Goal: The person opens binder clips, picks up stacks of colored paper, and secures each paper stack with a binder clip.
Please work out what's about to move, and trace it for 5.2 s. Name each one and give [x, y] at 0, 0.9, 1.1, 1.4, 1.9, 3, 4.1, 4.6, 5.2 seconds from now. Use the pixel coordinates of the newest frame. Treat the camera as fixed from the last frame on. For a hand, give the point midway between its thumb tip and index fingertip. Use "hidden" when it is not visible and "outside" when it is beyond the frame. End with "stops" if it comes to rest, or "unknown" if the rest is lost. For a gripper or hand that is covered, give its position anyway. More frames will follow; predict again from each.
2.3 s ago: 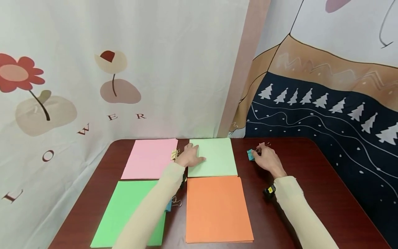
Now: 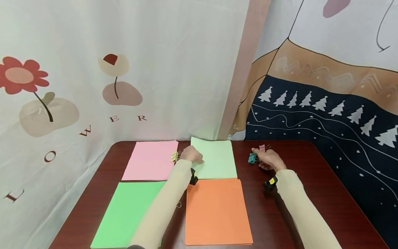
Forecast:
pale green paper stack: [213, 158] [214, 157] [213, 156] [212, 155] [209, 151] [208, 157] [205, 160] [209, 161] [208, 164]
teal binder clip: [253, 158] [254, 156] [256, 154] [257, 154] [255, 153] [242, 153] [236, 156] [234, 156] [233, 159]
left hand: [194, 159] [192, 149] [190, 149] [188, 148] [186, 146] [184, 154] [183, 157] stops
right hand: [251, 156] [252, 154] [254, 152] [255, 152] [254, 152] [244, 154] [236, 156] [234, 156] [232, 158]

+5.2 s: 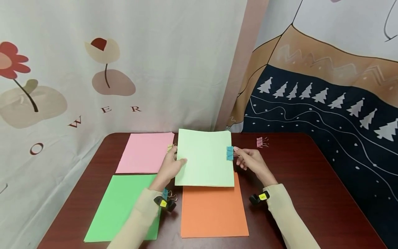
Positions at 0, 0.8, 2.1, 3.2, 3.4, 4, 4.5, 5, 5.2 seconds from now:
left hand: [177, 152] [183, 148] [182, 153] [182, 145] [184, 151] [195, 176] [194, 186] [193, 183] [191, 182]
right hand: [229, 152] [230, 145] [228, 145] [237, 137] [241, 135] [253, 136] [261, 140] stops

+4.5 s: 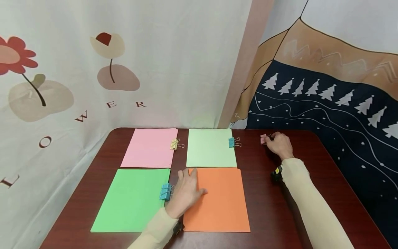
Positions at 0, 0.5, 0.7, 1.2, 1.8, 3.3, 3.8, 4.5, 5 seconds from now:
orange paper stack: [215, 199] [215, 199] [215, 199] [216, 200] [217, 200] [221, 199] [219, 196] [219, 191] [212, 180]
left hand: [197, 182] [196, 179] [194, 178] [191, 181] [192, 183] [196, 178] [199, 172] [199, 168] [190, 156]
right hand: [265, 137] [264, 137] [264, 137] [264, 136] [263, 135] [263, 141] [262, 142] stops

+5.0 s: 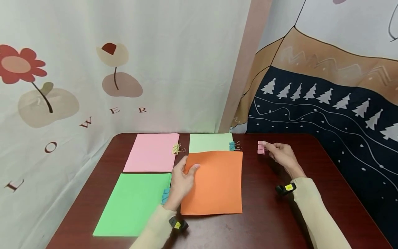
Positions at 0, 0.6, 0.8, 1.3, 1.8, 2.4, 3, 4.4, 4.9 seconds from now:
orange paper stack: [213, 183] [208, 168] [210, 167] [210, 167] [208, 165] [208, 166] [210, 170] [214, 203] [214, 203]
pink binder clip: [261, 147] [255, 150] [254, 152] [249, 154] [244, 157] [238, 161] [238, 164] [240, 194] [240, 194]
left hand: [191, 160] [183, 146] [184, 145] [187, 145] [184, 145] [184, 145] [186, 149] [184, 185] [182, 187]
right hand: [261, 148] [257, 152] [255, 153] [251, 155] [245, 158] [239, 162] [237, 164] [240, 193] [238, 193]

